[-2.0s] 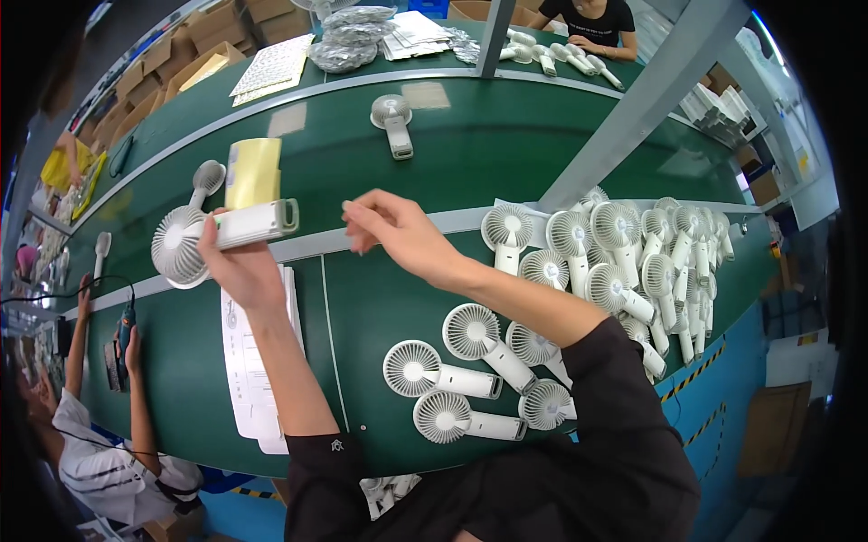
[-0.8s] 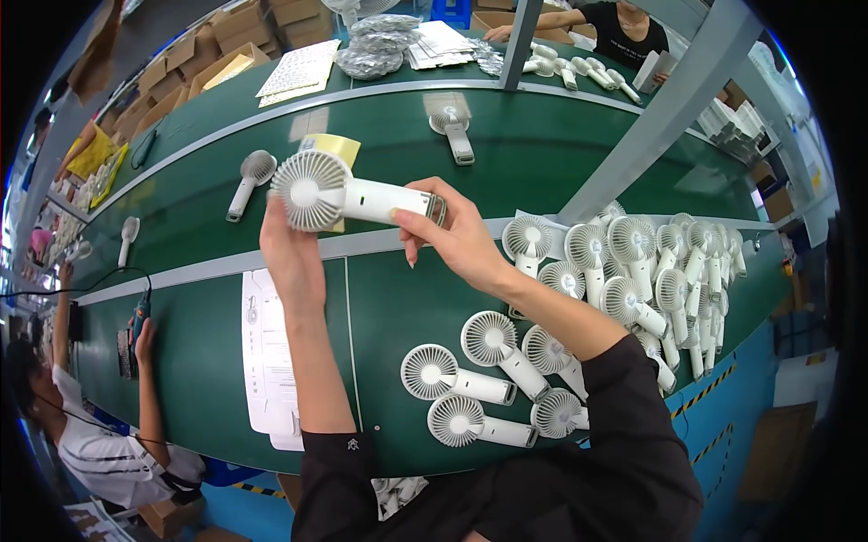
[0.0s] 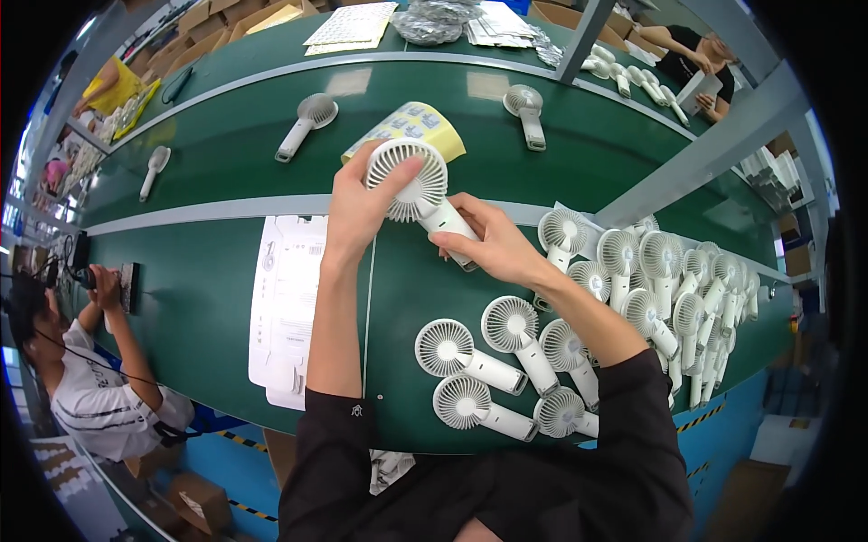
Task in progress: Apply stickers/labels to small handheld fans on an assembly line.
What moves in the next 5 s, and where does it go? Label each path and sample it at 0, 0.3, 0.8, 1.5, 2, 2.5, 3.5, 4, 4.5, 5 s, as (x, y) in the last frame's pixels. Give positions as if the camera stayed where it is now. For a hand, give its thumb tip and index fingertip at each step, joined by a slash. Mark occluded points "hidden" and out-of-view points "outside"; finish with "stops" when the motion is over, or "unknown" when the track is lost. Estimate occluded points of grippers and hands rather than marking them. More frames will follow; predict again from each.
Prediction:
yellow sticker sheet: (414, 129) (362, 128) (412, 159) (390, 153) (366, 169) (371, 169) (366, 173) (370, 175) (362, 156) (370, 149)
white handheld fan: (425, 201) (436, 210) (429, 257) (429, 257) (429, 257) (429, 257) (429, 257) (429, 257) (430, 253) (534, 121)
left hand: (412, 156)/(404, 143) (348, 135)/(338, 117) (402, 174)/(402, 144) (404, 211)/(391, 158) (416, 215)/(378, 172) (414, 211)/(383, 178) (407, 206)/(379, 177) (397, 209)/(380, 176) (368, 170)/(353, 141) (349, 151)/(340, 131)
right hand: (434, 240)/(433, 219) (437, 238)/(439, 228) (454, 197)/(459, 180) (400, 197)/(401, 186) (432, 239)/(435, 233) (422, 222)/(428, 217) (420, 223)/(422, 218) (404, 232)/(411, 207) (410, 258)/(429, 206) (479, 127)/(500, 120)

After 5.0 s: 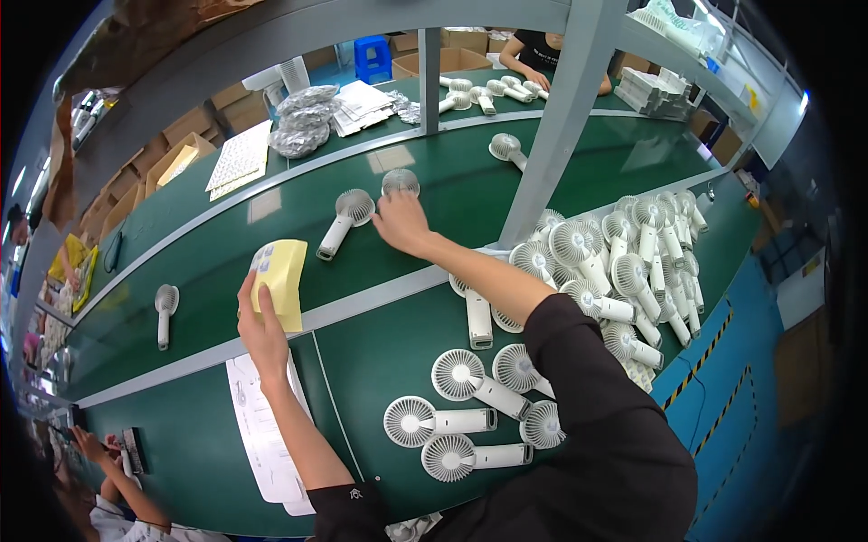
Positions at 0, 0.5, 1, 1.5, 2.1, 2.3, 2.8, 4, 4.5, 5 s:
yellow sticker sheet: (279, 280) (250, 278) (251, 284) (283, 278) (333, 250) (333, 245) (326, 249) (279, 270) (284, 274) (291, 271)
white handheld fan: (400, 194) (436, 205) stops
white handheld fan: (346, 221) (324, 215) (302, 233) (277, 278) (293, 300) (261, 322) (308, 297) (338, 302) (349, 302) (356, 305)
left hand: (262, 289)/(251, 273) (262, 292)/(257, 272) (264, 290)/(257, 268) (301, 285)/(294, 264) (326, 291)/(332, 288) (334, 273)/(332, 266) (311, 272)/(305, 270) (268, 277)/(259, 261) (274, 282)/(268, 264) (294, 282)/(281, 260)
right hand: (366, 216)/(382, 201) (323, 233)/(339, 215) (333, 225)/(332, 225) (346, 261)/(334, 258) (332, 310)/(317, 311) (335, 297)/(323, 296) (323, 318)/(312, 297) (361, 308)/(361, 300) (364, 316)/(365, 306) (370, 318)/(370, 309)

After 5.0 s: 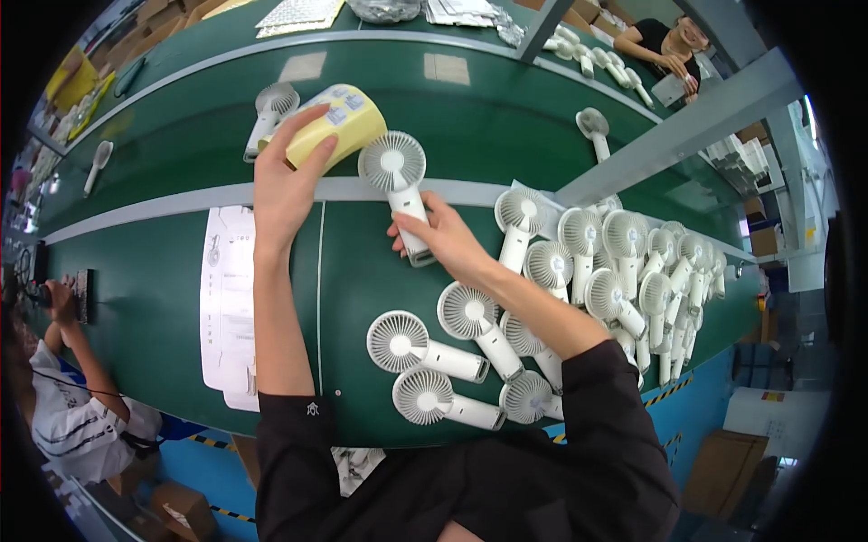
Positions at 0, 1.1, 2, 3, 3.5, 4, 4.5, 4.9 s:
yellow sticker sheet: (335, 125) (345, 138) (349, 149) (317, 163) (318, 164) (324, 157) (308, 132) (280, 127)
white handheld fan: (401, 191) (392, 212) (393, 235) (393, 235) (393, 235) (393, 235) (413, 161) (475, 117)
white handheld fan: (270, 117) (270, 117) (270, 117) (270, 117) (270, 117) (270, 117) (270, 117) (409, 119)
small sticker label: hidden hidden (361, 137) (380, 210) (380, 211) (382, 207) hidden hidden
left hand: (333, 138)/(327, 109) (348, 138)/(339, 107) (351, 141)/(345, 125) (367, 191)/(340, 148) (367, 191)/(340, 148) (367, 188)/(341, 146) (322, 134)/(299, 109) (289, 129)/(275, 101)
right hand: (398, 212)/(398, 203) (385, 227)/(391, 221) (374, 139)/(370, 126) (383, 204)/(388, 200) (384, 206)/(389, 198) (377, 193)/(381, 182) (423, 175)/(449, 164) (422, 114)/(448, 119)

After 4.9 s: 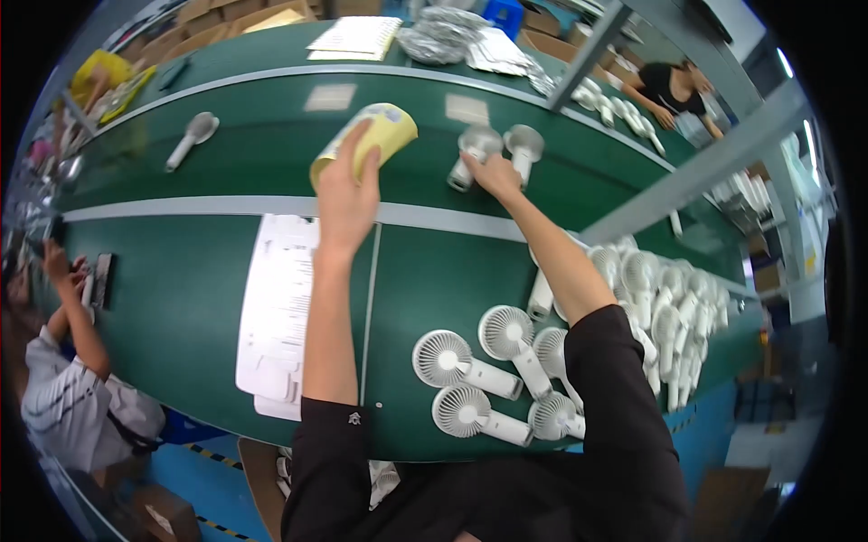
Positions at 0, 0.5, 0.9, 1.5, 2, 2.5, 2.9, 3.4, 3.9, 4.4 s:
yellow sticker sheet: (366, 141) (351, 130) (372, 156) (463, 163) (399, 138) (388, 138) (410, 153) (422, 166) (420, 169) (408, 149)
white handheld fan: (473, 154) (472, 156) (466, 169) (437, 183) (467, 176) (461, 185) (438, 249) (446, 253) stops
left hand: (376, 144)/(364, 117) (374, 148)/(378, 123) (429, 163)/(421, 149) (449, 188)/(450, 158) (414, 140)/(413, 128) (383, 139)/(378, 117) (404, 150)/(391, 129) (422, 168)/(419, 157) (425, 167)/(421, 159) (426, 176)/(407, 142)
right hand: (470, 152)/(492, 159) (456, 166)/(460, 166) (462, 182)/(452, 180) (444, 208)/(428, 204) (454, 196)/(450, 186) (450, 207)/(452, 198) (433, 265)/(444, 260) (474, 179)/(481, 155) (461, 171)/(461, 151) (460, 178)/(463, 170)

